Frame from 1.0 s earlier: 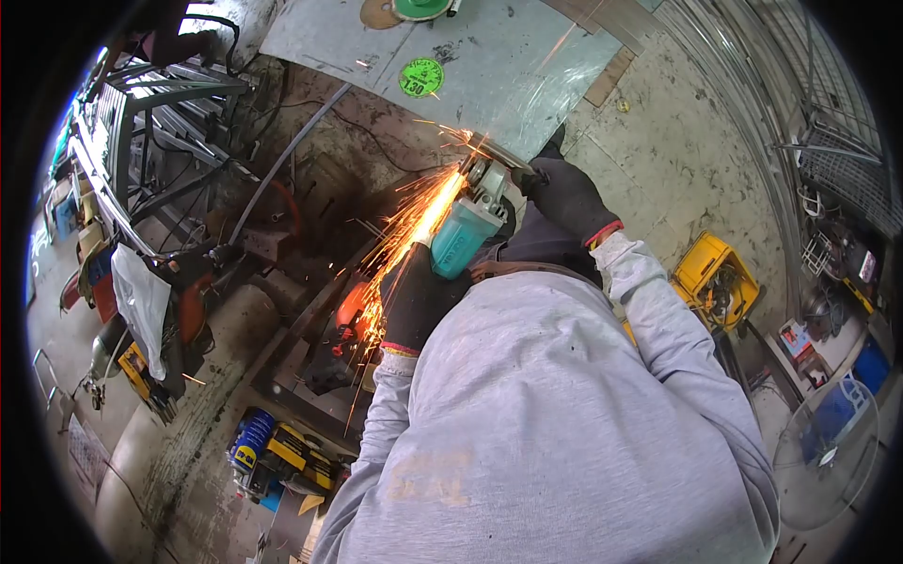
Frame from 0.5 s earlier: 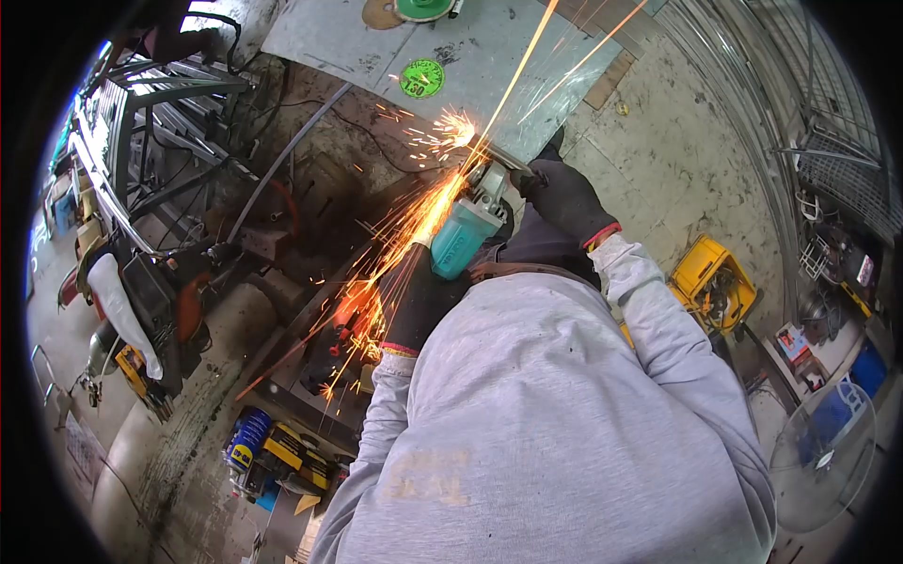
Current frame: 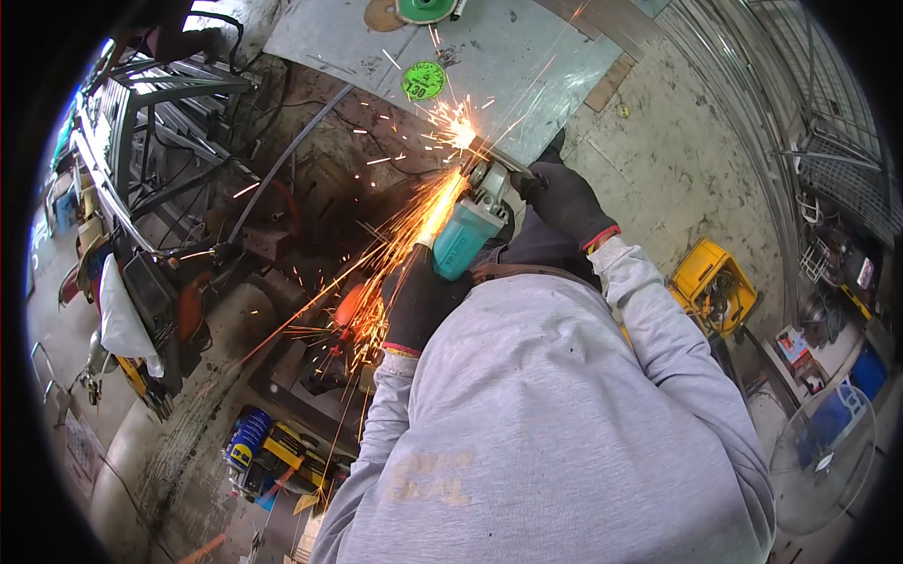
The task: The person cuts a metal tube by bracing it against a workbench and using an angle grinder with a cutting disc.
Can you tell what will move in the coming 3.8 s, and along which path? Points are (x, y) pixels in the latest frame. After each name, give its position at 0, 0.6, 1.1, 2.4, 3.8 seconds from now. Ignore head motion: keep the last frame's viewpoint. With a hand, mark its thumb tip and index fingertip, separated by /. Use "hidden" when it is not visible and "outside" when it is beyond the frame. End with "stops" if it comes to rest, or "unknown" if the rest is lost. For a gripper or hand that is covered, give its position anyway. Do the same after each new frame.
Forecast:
teal angle grinder: (466, 230) (468, 229) (467, 229) (466, 229) (419, 241)
left hand: (471, 275)/(437, 254) (466, 272)/(436, 251) (468, 273)/(438, 249) (467, 276)/(435, 255) (437, 285)/(403, 259)
right hand: (512, 176)/(531, 189) (514, 178)/(531, 189) (514, 176)/(531, 186) (509, 179)/(526, 185) (533, 168)/(531, 180)

